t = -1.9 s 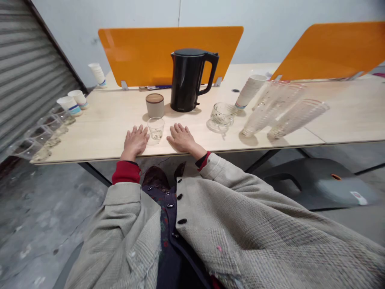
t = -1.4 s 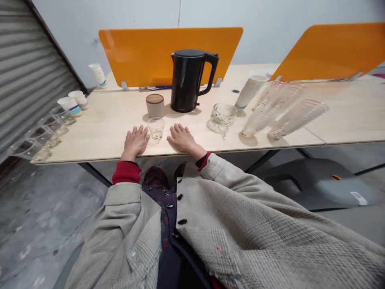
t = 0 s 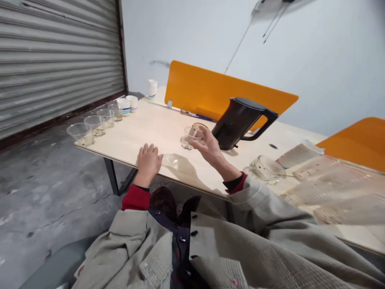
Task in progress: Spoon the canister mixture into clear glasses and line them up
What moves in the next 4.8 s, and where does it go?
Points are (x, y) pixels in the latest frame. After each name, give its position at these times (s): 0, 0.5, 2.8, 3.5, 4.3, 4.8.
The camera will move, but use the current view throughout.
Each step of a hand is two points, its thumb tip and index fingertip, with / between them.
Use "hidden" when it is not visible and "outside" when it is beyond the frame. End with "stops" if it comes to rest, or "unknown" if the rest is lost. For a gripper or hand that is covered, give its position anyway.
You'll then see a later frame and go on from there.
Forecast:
clear plastic cup with tea: (189, 138) (153, 119) (145, 111) stops
right hand: (188, 141)/(195, 127) (149, 118)/(157, 111) (149, 112)/(147, 109) (148, 110)/(147, 111) stops

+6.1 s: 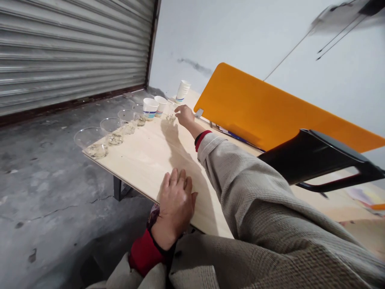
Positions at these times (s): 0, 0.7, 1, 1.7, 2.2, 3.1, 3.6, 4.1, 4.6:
left hand: (193, 191)/(189, 178) (193, 191)/(189, 179) (193, 191)/(189, 179) (192, 191)/(190, 179) (193, 191)/(189, 179) (191, 188)/(188, 176) (191, 182)/(186, 171) (190, 179)/(181, 167) (195, 182)/(182, 168)
right hand: (177, 115)/(174, 112) (175, 114)/(172, 111) (176, 114)/(172, 114) (175, 115)/(172, 112) (176, 115)/(173, 111) (231, 125)/(229, 120) outside outside outside

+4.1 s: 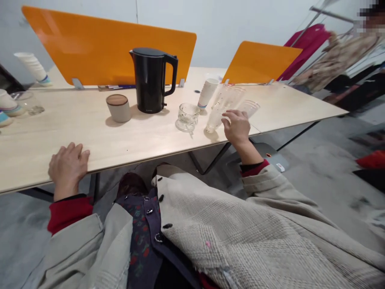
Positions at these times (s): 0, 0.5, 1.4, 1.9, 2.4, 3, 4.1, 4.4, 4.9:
empty clear plastic cup: hidden hidden (230, 104) (126, 128) (122, 131) (122, 132) (122, 132) (122, 132) (126, 133)
left hand: (87, 150)/(83, 148) (87, 149)/(83, 148) (87, 151)/(84, 147) (89, 152)/(88, 148) (89, 152)/(88, 147) (89, 152)/(87, 147) (89, 154)/(87, 148) (110, 147)/(101, 134) (128, 140)/(118, 124)
right hand: (223, 118)/(220, 117) (220, 115)/(216, 116) (217, 99)/(215, 102) (126, 124)/(125, 129) (123, 131)/(117, 130) (128, 149)/(128, 153) (124, 107)/(123, 104) (126, 106)/(129, 95) (114, 109)/(120, 96)

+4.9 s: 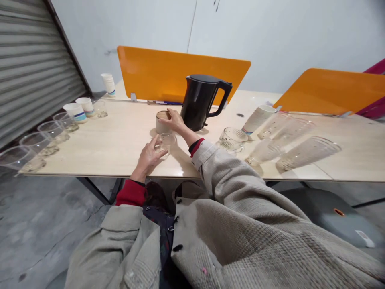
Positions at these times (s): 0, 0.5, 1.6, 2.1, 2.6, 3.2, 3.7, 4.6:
empty clear plastic cup: (166, 144) (164, 147) (174, 147) stops
beige ceramic canister: (163, 124) (174, 129) (192, 145) (194, 145) (195, 144) (195, 144) (194, 143) (189, 154)
round wooden lid: (163, 116) (174, 120) (194, 136) (206, 135) (210, 131) (215, 153) (211, 154) (215, 155)
left hand: (166, 151)/(161, 134) (164, 152)/(158, 138) (194, 154)/(185, 138) (194, 155)/(184, 139) (193, 155)/(184, 138) (191, 155)/(183, 139) (189, 154)/(182, 138) (185, 165)/(177, 151)
right hand: (159, 120)/(166, 109) (169, 125)/(175, 116) (185, 139)/(192, 129) (200, 122)/(194, 128) (209, 125)/(202, 119) (206, 152)/(212, 146) (201, 155)/(209, 144) (182, 159)/(191, 139)

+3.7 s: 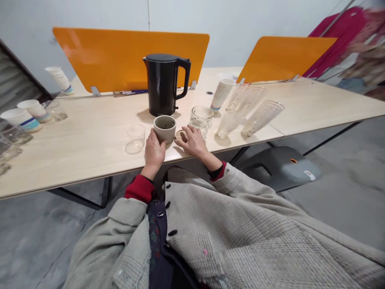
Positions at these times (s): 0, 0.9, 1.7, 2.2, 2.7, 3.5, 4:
beige ceramic canister: (165, 130) (160, 141) (137, 147) (138, 147) stops
long gold spoon: hidden hidden hidden hidden (213, 117) (167, 125) (147, 141)
left hand: (164, 141)/(154, 127) (160, 153)/(150, 141) (140, 158)/(129, 146) (139, 159)/(123, 144) (136, 161)/(120, 138) (121, 149)/(118, 144) (122, 149)/(120, 146)
right hand: (175, 140)/(181, 128) (155, 147)/(160, 127) (132, 152)/(137, 133) (177, 125)/(185, 108) (207, 114)/(215, 109) (182, 122)/(180, 123) (145, 137)/(150, 142)

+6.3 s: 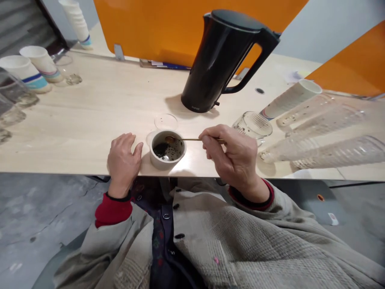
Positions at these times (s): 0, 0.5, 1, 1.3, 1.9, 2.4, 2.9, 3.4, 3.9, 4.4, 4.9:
round wooden lid: (217, 149) (217, 149) (217, 149) (217, 149) (217, 149) (217, 149) (217, 149) (217, 149) (217, 149) (213, 147) (207, 143)
long gold spoon: (190, 140) (188, 142) (181, 148) (180, 146) (191, 135) (207, 106) (208, 108) (271, 126) (261, 134) stops
left hand: (140, 143)/(139, 138) (141, 142)/(139, 138) (141, 143)/(138, 140) (140, 143)/(139, 139) (140, 143)/(138, 139) (139, 143)/(137, 139) (138, 142)/(137, 139) (139, 142)/(137, 138) (140, 141)/(137, 135) (170, 161)/(154, 132) (172, 166)/(157, 137)
right hand: (205, 136)/(199, 145) (193, 140)/(190, 149) (189, 144)/(186, 150) (189, 141)/(185, 150) (211, 119)/(211, 130) (229, 110)/(222, 116) (238, 108)/(229, 111) (289, 122)/(279, 128) (269, 140)/(272, 136) (203, 151)/(209, 136) (193, 150)/(196, 126)

